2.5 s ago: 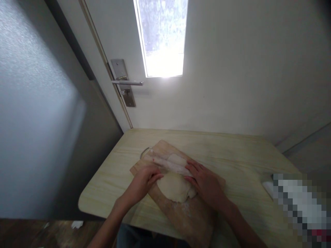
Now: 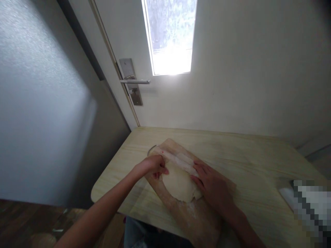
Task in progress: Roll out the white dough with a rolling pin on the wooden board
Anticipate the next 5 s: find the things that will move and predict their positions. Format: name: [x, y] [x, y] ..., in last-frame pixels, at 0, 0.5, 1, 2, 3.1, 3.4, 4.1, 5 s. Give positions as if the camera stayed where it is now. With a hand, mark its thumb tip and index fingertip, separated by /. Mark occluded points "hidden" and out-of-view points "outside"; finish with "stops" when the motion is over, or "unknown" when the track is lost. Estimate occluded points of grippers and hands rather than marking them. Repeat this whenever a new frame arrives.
left hand: [169, 174]/[160, 176] [170, 174]/[160, 176] [171, 174]/[161, 174] [171, 173]/[160, 172] [170, 177]/[162, 173] [170, 175]/[161, 173] [166, 143]/[166, 140] [173, 143]/[173, 142]

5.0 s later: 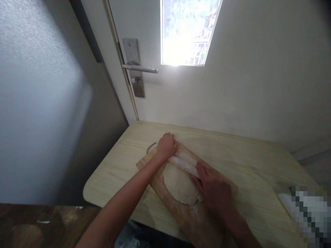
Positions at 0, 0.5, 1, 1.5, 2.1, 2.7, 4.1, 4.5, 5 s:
white rolling pin: [185, 165] [181, 173] [179, 183] [180, 194] [183, 186] [185, 180] [183, 165] [182, 183] [183, 167]
left hand: [175, 141]/[174, 140] [170, 152]/[170, 145] [160, 171]/[161, 161] [159, 194]/[160, 187] [168, 189]/[168, 177] [174, 184]/[176, 173] [175, 150]/[173, 147] [167, 182]/[166, 167] [174, 156]/[172, 152]
right hand: [194, 176]/[196, 169] [192, 187]/[190, 175] [198, 194]/[186, 181] [207, 198]/[197, 189] [199, 187]/[196, 174] [200, 178]/[196, 169] [193, 156]/[194, 149] [197, 191]/[196, 174] [195, 162]/[194, 155]

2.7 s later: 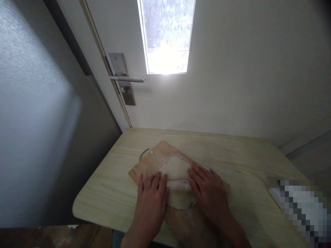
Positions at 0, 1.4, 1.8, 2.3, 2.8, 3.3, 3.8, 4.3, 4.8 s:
white rolling pin: [177, 185] [176, 170] [175, 189] [176, 172] [176, 174] [175, 178] [173, 167] [174, 181] [174, 168]
left hand: [166, 190]/[168, 178] [166, 155]/[165, 152] [159, 188]/[159, 174] [165, 161]/[164, 157] [163, 169]/[160, 159] [158, 176]/[156, 166] [160, 156]/[160, 153] [158, 179]/[158, 169] [161, 159]/[161, 156]
right hand: [191, 181]/[188, 172] [185, 159]/[185, 152] [189, 195]/[188, 178] [186, 165]/[186, 158] [187, 176]/[187, 163] [187, 189]/[187, 175] [184, 160]/[185, 155] [189, 189]/[190, 174] [185, 162]/[185, 160]

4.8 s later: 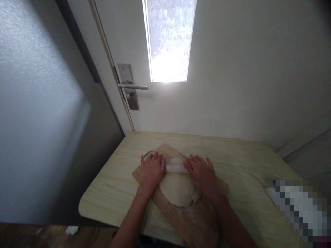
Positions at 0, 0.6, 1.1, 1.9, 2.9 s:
white rolling pin: [175, 168] [176, 167] [177, 177] [180, 189] [181, 187]
left hand: [163, 160]/[163, 157] [164, 157]/[164, 155] [160, 172]/[161, 165] [162, 183]/[162, 175] [165, 180]/[164, 170]
right hand: [186, 163]/[186, 161] [185, 164]/[185, 160] [192, 181]/[189, 173] [199, 190]/[194, 184] [199, 184]/[195, 171]

